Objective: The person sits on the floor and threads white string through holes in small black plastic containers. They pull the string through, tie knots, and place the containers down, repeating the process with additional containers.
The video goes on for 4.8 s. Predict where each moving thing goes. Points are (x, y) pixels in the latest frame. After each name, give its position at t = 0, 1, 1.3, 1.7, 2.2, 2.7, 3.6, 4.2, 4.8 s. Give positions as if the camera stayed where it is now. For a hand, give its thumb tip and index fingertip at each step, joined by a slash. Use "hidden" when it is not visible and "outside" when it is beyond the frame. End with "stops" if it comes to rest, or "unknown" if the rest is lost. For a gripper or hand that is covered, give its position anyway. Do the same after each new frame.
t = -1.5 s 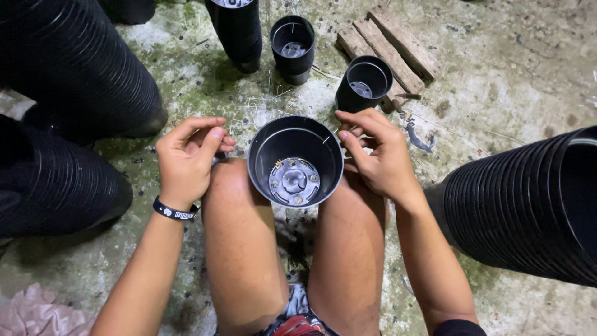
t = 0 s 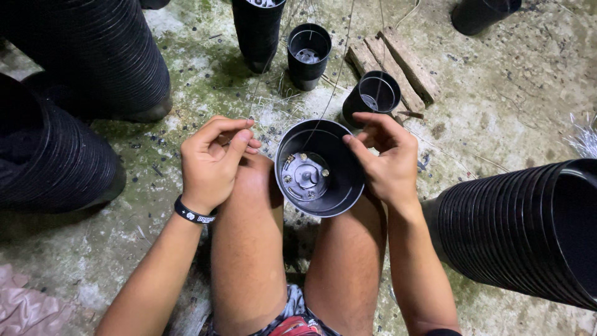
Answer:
black plastic pot: (320, 169) (308, 157) (321, 155) (324, 159) (324, 159) (317, 159) (317, 163) (319, 172) (316, 167)
thin white wire hanger: (343, 58) (283, 53) (309, 49) (324, 55) (332, 60) (315, 67) (315, 67) (319, 76) (339, 78)
left hand: (247, 134)/(250, 125) (262, 143)/(265, 123) (293, 140)/(296, 117) (310, 140)/(313, 116) (312, 140)/(315, 116) (316, 158)/(305, 140) (317, 165)/(309, 159) (333, 178)/(326, 178) (335, 160)/(332, 155)
right hand: (346, 140)/(354, 122) (307, 180)/(305, 162) (353, 155)/(355, 141) (357, 158)/(361, 146) (352, 159)/(357, 146) (344, 177)/(345, 162) (344, 181)/(343, 168) (342, 168)/(339, 163) (339, 167)/(342, 163)

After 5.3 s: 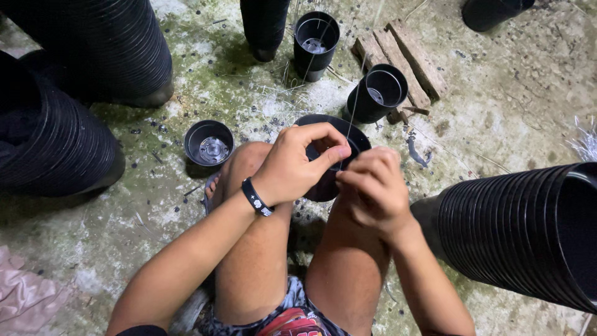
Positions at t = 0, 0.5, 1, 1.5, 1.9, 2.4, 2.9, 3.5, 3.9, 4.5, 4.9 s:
black plastic pot: (328, 159) (321, 159) (323, 145) (329, 99) (325, 90) (322, 91) (334, 120) (333, 122) (331, 119) (331, 130) (326, 147)
thin white wire hanger: (361, 75) (355, 75) (383, 77) (417, 61) (439, 72) (447, 80) (439, 90) (434, 77) (435, 84) (392, 68) (382, 59)
left hand: (346, 150)/(343, 147) (319, 170)/(312, 155) (317, 171)/(308, 162) (333, 148)/(328, 150) (337, 142)/(333, 147) (346, 154)/(347, 153) (331, 161)/(334, 131) (337, 166)/(334, 154) (337, 164)/(333, 154) (333, 151)/(323, 140) (332, 154)/(323, 140)
right hand: (342, 186)/(344, 174) (343, 178)/(339, 169) (344, 172)/(350, 169) (359, 147)/(363, 141) (360, 131)/(357, 127) (356, 122)/(359, 126) (371, 129)/(372, 121) (361, 118)/(372, 132) (356, 113)/(371, 127) (380, 109)/(379, 106) (356, 139)/(347, 132)

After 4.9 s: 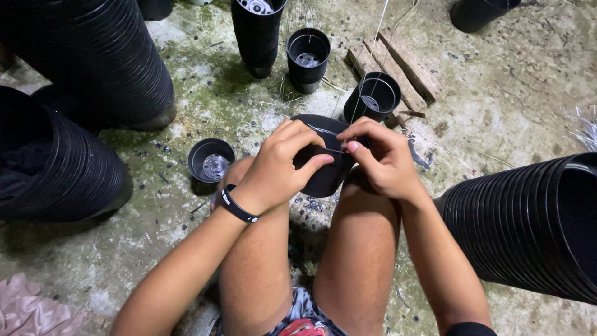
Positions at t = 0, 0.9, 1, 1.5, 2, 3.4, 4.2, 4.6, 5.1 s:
black plastic pot: (322, 155) (320, 156) (320, 156) (323, 157) (321, 156) (324, 125) (319, 98) (325, 93) (322, 88)
thin white wire hanger: (368, 67) (362, 64) (363, 64) (350, 68) (348, 74) (382, 65) (422, 67) (438, 92) (430, 92)
left hand: (328, 160)/(319, 148) (340, 155)/(331, 151) (339, 154)/(331, 151) (335, 153)/(330, 150) (334, 158)/(328, 152) (326, 161)/(316, 151) (330, 145)/(326, 149) (342, 144)/(334, 156) (362, 137)/(350, 141)
right hand: (350, 144)/(342, 139) (346, 145)/(347, 147) (348, 146)/(348, 146) (345, 161)/(348, 154) (351, 157)/(347, 144) (351, 148)/(358, 144) (359, 132)/(356, 130) (361, 128)/(363, 130) (360, 118)/(354, 115)

